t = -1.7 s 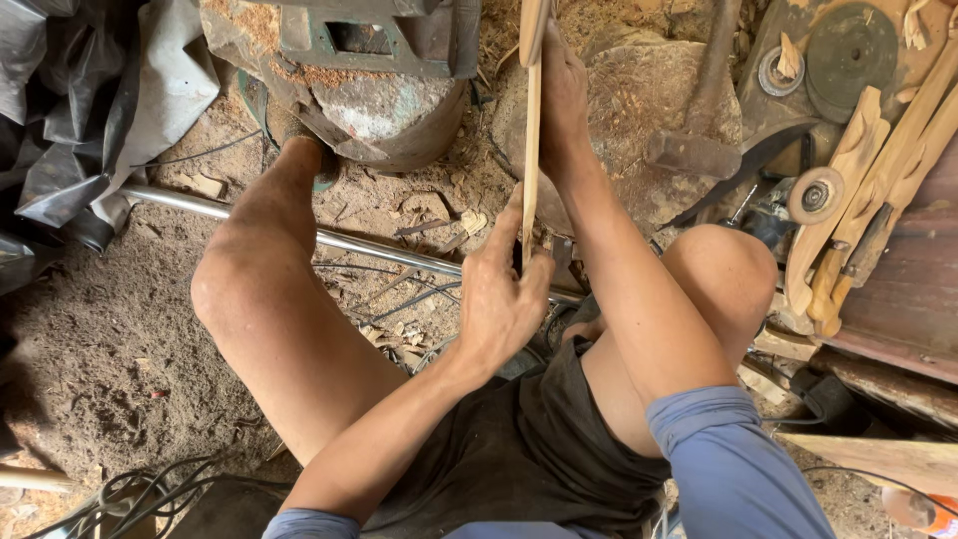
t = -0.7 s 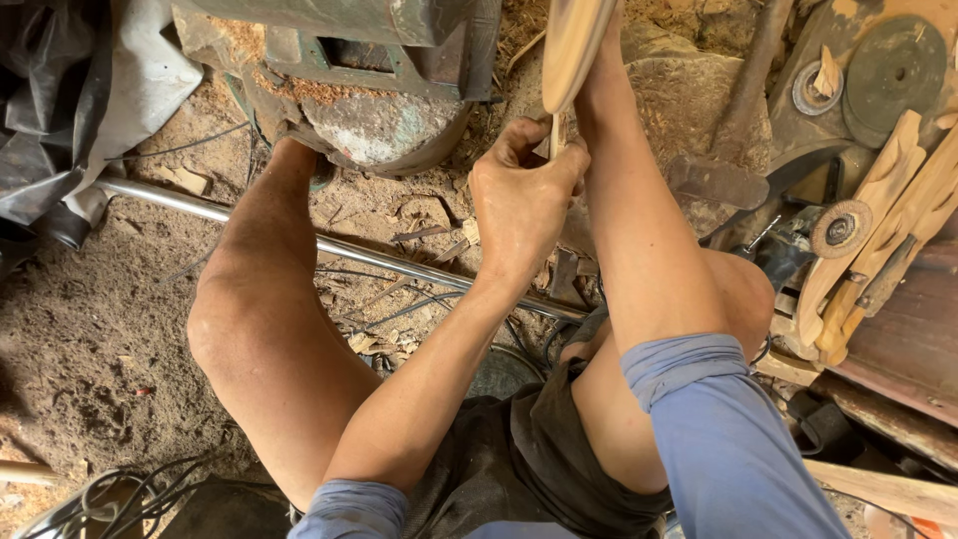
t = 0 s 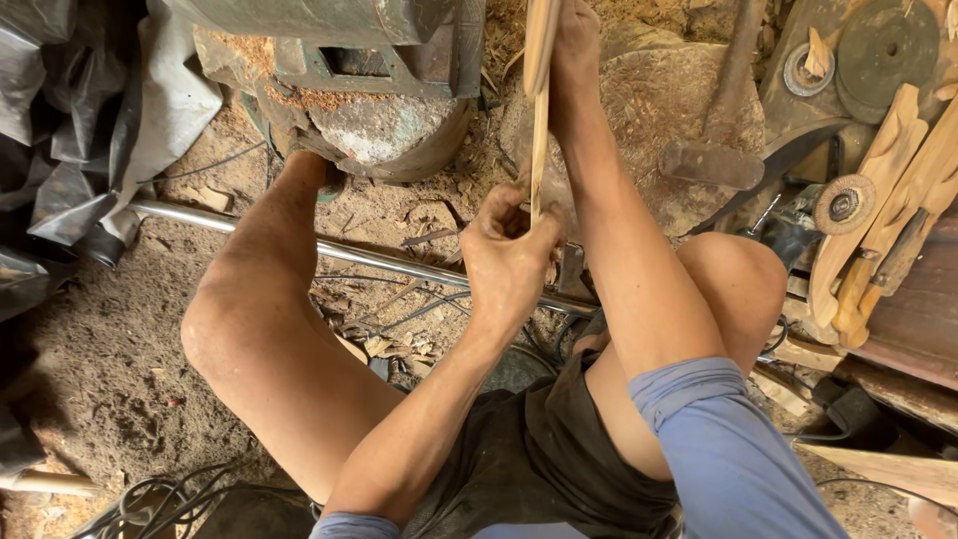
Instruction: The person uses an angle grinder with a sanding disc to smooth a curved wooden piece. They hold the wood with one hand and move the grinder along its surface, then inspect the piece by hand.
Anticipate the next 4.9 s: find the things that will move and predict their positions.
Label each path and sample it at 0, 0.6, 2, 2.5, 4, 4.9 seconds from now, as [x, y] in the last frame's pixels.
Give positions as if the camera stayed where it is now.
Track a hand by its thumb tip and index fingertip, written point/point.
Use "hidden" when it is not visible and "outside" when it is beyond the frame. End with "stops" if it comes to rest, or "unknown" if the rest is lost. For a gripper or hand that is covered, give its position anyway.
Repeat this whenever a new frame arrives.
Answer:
curved flat pale wooden piece: [540, 108] [537, 172] [619, 266] [534, 229] [550, 125] [539, 137]
left hand: [551, 215]/[544, 207] [546, 336]/[537, 300] [505, 415]/[515, 387] [537, 368]/[524, 318] [557, 125]/[547, 145] [553, 247]/[541, 254]
right hand: outside/[538, 38] [558, 90]/[557, 44] [730, 249]/[679, 183] [550, 173]/[534, 152] [572, 8]/[550, 43] [569, 35]/[539, 86]

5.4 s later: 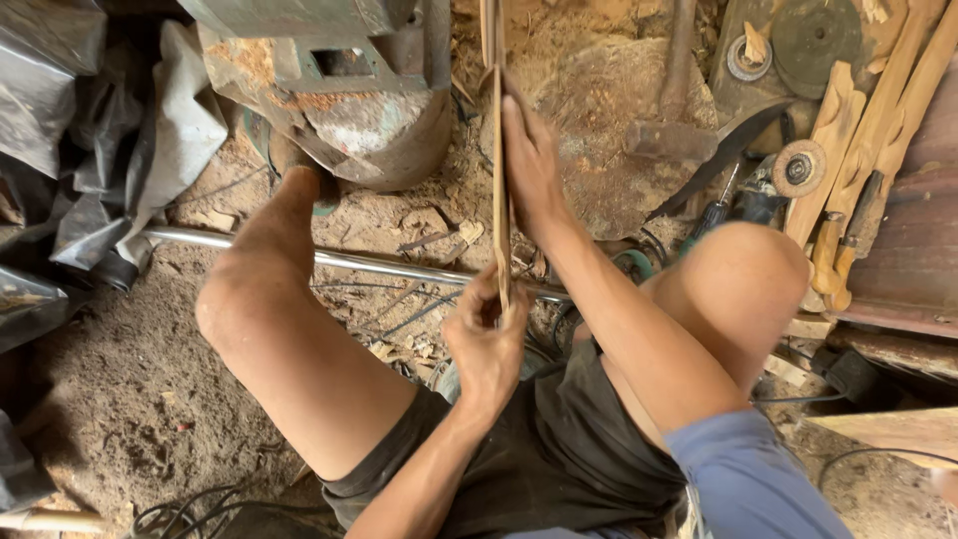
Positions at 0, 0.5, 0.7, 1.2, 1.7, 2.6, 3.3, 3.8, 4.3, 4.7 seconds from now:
curved flat pale wooden piece: [500, 172] [628, 178] [677, 168] [661, 207] [552, 178] [525, 93] [524, 100] [515, 166] [567, 189] [546, 196]
left hand: [521, 292]/[519, 292] [433, 318]/[463, 293] [488, 313]/[486, 281] [696, 268]/[693, 229] [537, 291]/[558, 269] [509, 132]/[529, 121] [512, 151]/[532, 143] [513, 261]/[529, 253] [526, 342]/[515, 310] [563, 308]/[531, 246]
right hand: [521, 96]/[512, 79] [625, 206]/[614, 186] [632, 207]/[626, 189] [620, 214]/[627, 187] [578, 131]/[545, 127] outside/[523, 31] [546, 5]/[520, 41] [533, 102]/[504, 102] [595, 156]/[537, 135] [563, 125]/[552, 110]

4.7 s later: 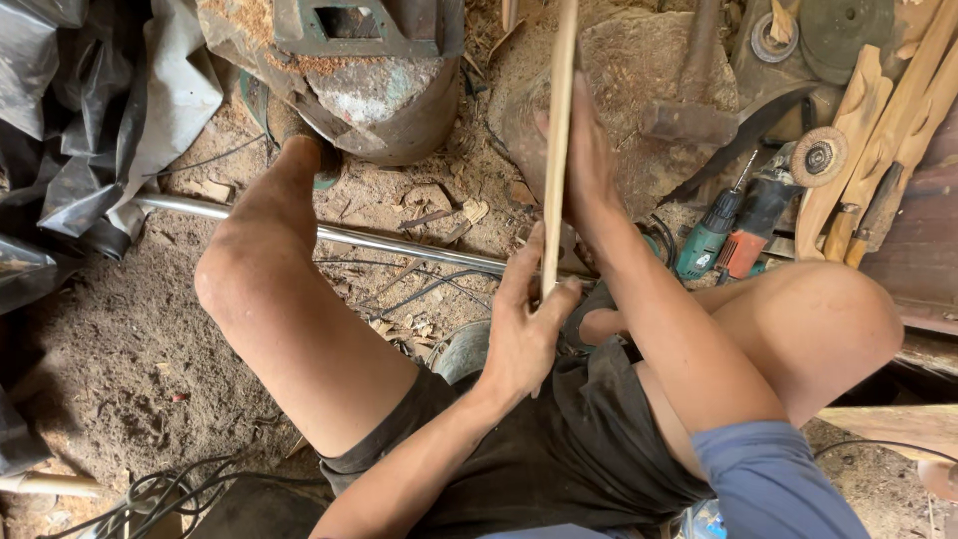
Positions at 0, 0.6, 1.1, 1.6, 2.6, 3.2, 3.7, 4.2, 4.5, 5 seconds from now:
curved flat pale wooden piece: [557, 165] [531, 90] [523, 142] [520, 206] [530, 116] [547, 161] [521, 154] [532, 104] [525, 135] [580, 169]
left hand: [571, 280]/[539, 217] [551, 140]/[539, 106] [542, 212]/[543, 187] [539, 307]/[525, 253] [548, 177]/[537, 140] [568, 331]/[515, 240] [543, 255]/[512, 205] [547, 198]/[541, 156] [542, 240]/[533, 187] [546, 363]/[522, 284]
right hand: [577, 89]/[565, 77] outside/[529, 12] [541, 31]/[532, 10] [535, 102]/[536, 71] outside/[535, 38] [586, 107]/[531, 91] [544, 94]/[535, 78] outside/[526, 33] [548, 33]/[533, 29] [598, 130]/[542, 112]

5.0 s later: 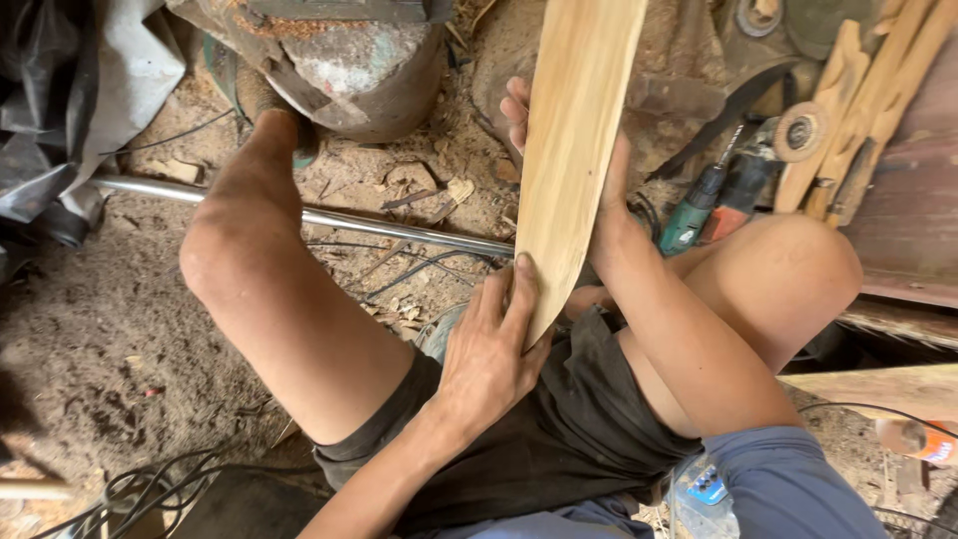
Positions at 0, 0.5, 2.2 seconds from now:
curved flat pale wooden piece: [578, 135] [631, 133] [542, 51]
left hand: [540, 335]/[519, 252] [532, 344]/[546, 279] [563, 45]/[546, 45]
right hand: [595, 95]/[536, 77] [662, 139]/[592, 82] outside

